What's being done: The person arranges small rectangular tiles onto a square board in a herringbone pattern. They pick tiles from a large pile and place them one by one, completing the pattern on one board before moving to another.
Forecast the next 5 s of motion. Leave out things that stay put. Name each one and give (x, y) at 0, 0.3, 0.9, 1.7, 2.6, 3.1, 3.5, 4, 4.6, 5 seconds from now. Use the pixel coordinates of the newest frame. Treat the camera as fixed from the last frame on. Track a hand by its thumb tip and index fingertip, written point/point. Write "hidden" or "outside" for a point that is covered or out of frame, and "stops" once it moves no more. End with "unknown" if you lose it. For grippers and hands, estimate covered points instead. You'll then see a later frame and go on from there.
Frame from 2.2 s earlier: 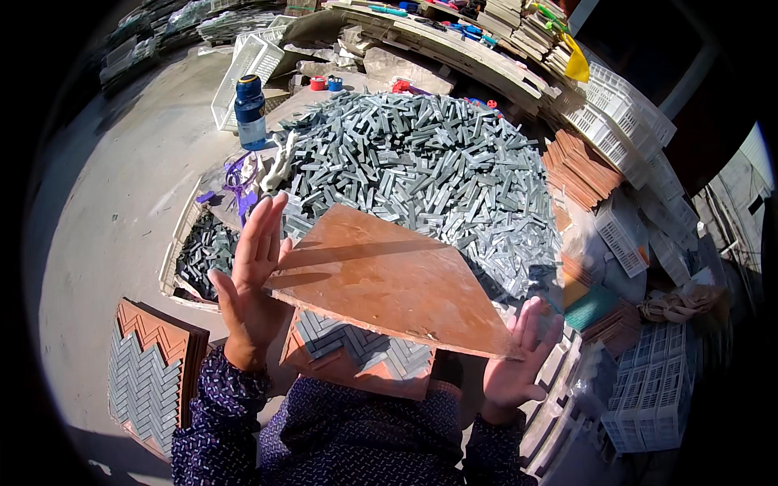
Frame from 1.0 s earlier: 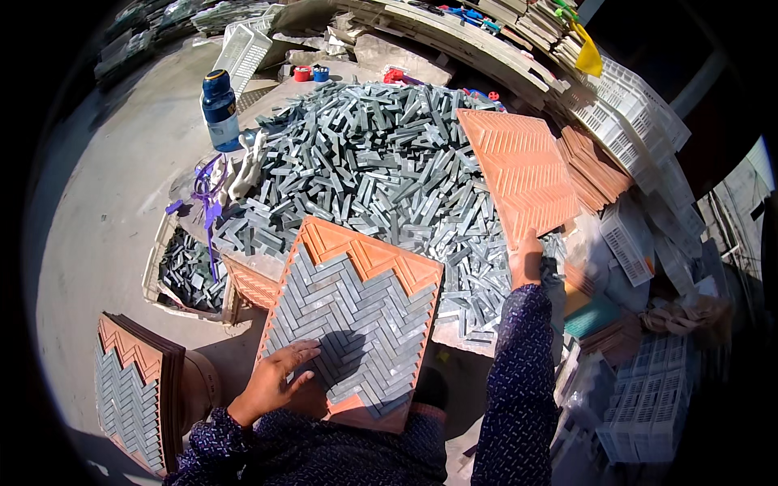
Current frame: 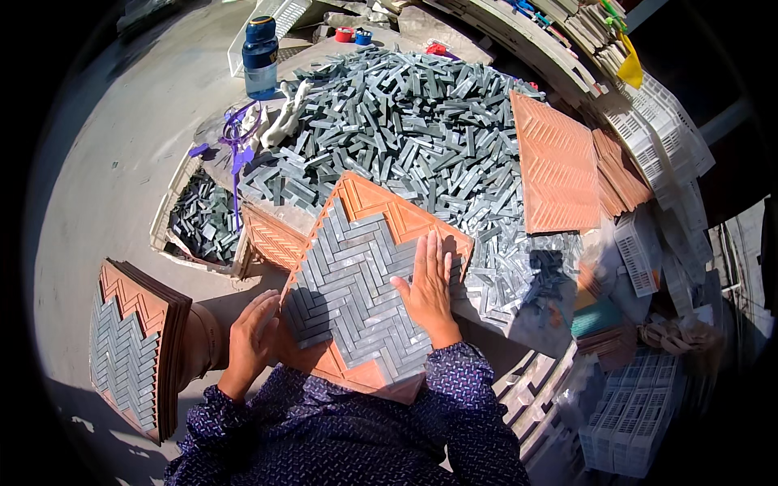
orange board with grey herringbone tiles: (371, 287) (371, 285) (372, 288) (369, 319) (368, 311) (368, 313) (369, 312) (366, 309) (372, 314) (372, 314)
small grey rectangular tile: hidden hidden hidden hidden hidden hidden hidden hidden (353, 254) (460, 301)
left hand: (272, 320)/(276, 298) (284, 322)/(289, 300) (292, 286)/(296, 271) (362, 353)/(369, 306) (360, 352)/(369, 308) (357, 322)/(355, 270) (356, 313)/(352, 262) (355, 316)/(352, 270) (348, 315)/(347, 266) (363, 310)/(359, 259)

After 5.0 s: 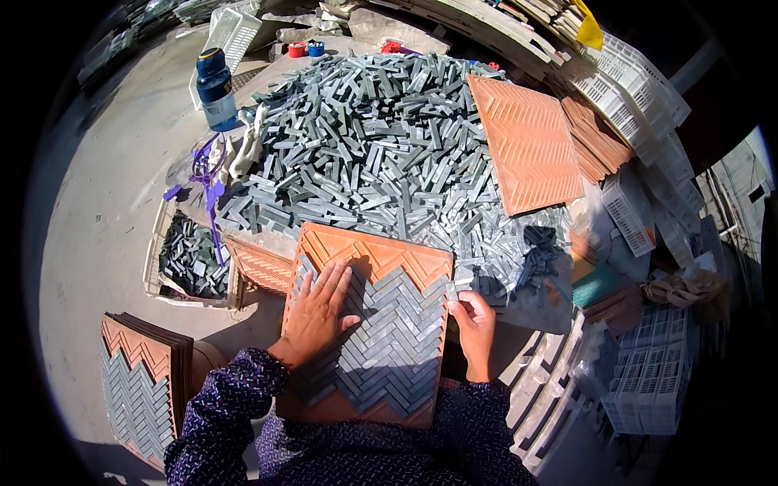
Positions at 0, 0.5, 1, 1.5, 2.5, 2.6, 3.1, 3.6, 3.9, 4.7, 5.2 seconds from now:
small grey rectangular tile: (452, 294) (462, 345) (466, 345) (408, 269) hidden hidden hidden hidden hidden hidden hidden
small bunch of grey tiles: hidden hidden hidden hidden (480, 310) (475, 287) (462, 272) (433, 370) (369, 392) (245, 377) (260, 371)
small grey rectangular tile: hidden hidden hidden hidden hidden hidden hidden hidden hidden (448, 404) (417, 414)
left hand: (357, 320)/(343, 271) (382, 335)/(383, 288) (387, 335)/(383, 286) (387, 342)/(377, 292) (369, 310)/(357, 263) (368, 310)/(355, 264) (369, 309)/(357, 264) (414, 386)/(406, 353) (372, 397)/(381, 392) (249, 375)/(259, 376) (264, 373)/(272, 374)
right hand: (446, 303)/(450, 299) (458, 355)/(461, 350) (459, 355)/(461, 347) (400, 271)/(412, 267) (478, 298)/(476, 296) (464, 285)/(465, 285) (448, 274)/(456, 274) (406, 373)/(413, 364) (380, 391)/(375, 377) (443, 408)/(442, 393) (430, 411)/(431, 403)

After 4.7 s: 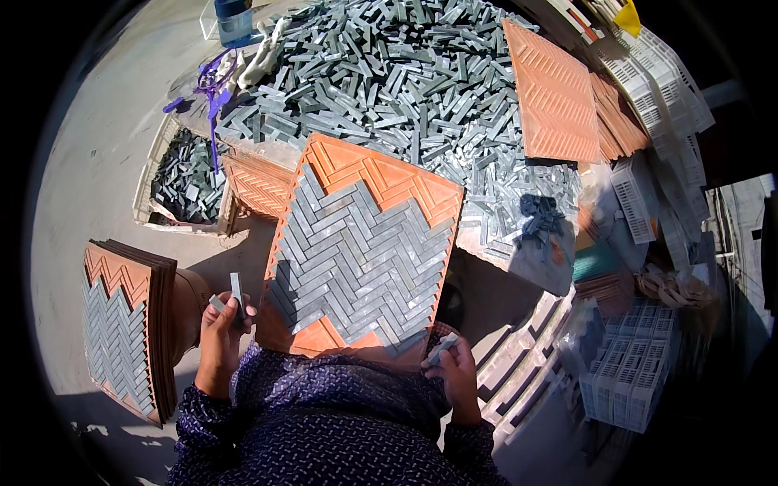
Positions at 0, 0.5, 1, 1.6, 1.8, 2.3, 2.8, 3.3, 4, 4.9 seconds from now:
small bunch of grey tiles: (229, 299) (245, 293) (312, 316) (352, 344) (351, 354) (286, 322) (318, 373) (325, 371) (322, 348) hidden
small grey rectangular tile: (440, 350) (407, 357) hidden hidden hidden hidden hidden hidden hidden hidden
left hand: (233, 297)/(243, 299) (249, 296)/(258, 297) (316, 318)/(322, 323) (356, 349)/(361, 350) (361, 360)/(364, 358) (307, 325)/(315, 328) (323, 376)/(335, 368) (324, 379)/(336, 367) (329, 366)/(342, 359) (321, 384)/(333, 371)
right hand: (435, 354)/(435, 338) (421, 355)/(423, 347) (404, 356)/(420, 341) (395, 358)/(409, 332) (379, 362)/(379, 347) (371, 349)/(370, 338) (364, 355)/(362, 347) (369, 350)/(366, 344) (342, 358)/(330, 340) (334, 343)/(342, 333)

